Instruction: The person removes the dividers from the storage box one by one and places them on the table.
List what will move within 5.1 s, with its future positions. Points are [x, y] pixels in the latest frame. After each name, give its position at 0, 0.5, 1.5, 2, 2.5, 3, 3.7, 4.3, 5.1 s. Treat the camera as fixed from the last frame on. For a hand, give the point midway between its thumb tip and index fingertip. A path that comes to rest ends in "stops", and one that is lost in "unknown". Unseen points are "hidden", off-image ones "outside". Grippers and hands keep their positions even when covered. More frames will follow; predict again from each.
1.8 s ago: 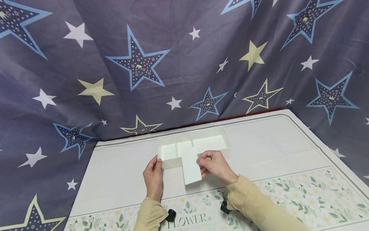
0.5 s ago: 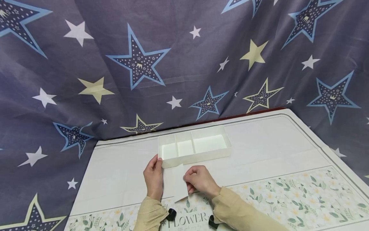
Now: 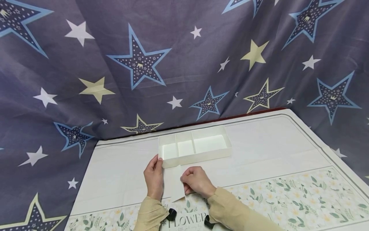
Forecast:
right hand: [177, 179] [179, 180] [181, 182] [181, 181] [181, 180] [183, 172] [187, 158] [186, 149] [183, 141]

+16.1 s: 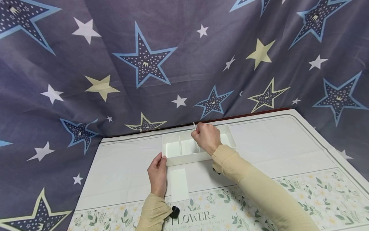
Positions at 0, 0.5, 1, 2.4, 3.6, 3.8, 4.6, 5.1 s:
white plastic divider: [197, 136] [197, 135] [197, 134] [196, 147] [198, 162] [198, 166] [201, 174] [202, 176]
right hand: [194, 133] [194, 132] [194, 131] [196, 141] [200, 157] [200, 160] [203, 169] [204, 171]

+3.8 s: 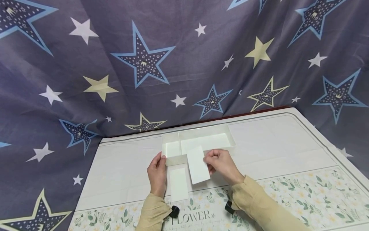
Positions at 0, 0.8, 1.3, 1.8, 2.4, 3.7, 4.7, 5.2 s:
white plastic divider: [198, 165] [200, 173] [201, 175] [202, 178] stops
right hand: [200, 159] [203, 168] [204, 170] [204, 172] [204, 174] [207, 175] stops

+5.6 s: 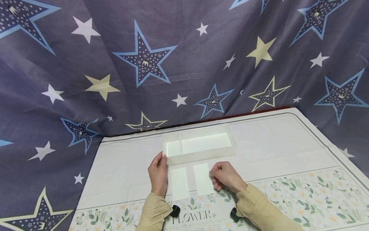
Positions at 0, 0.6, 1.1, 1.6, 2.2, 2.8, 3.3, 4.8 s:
right hand: [207, 173] [203, 170] [202, 167] [193, 164] [182, 154] [179, 147] [179, 143] [177, 146]

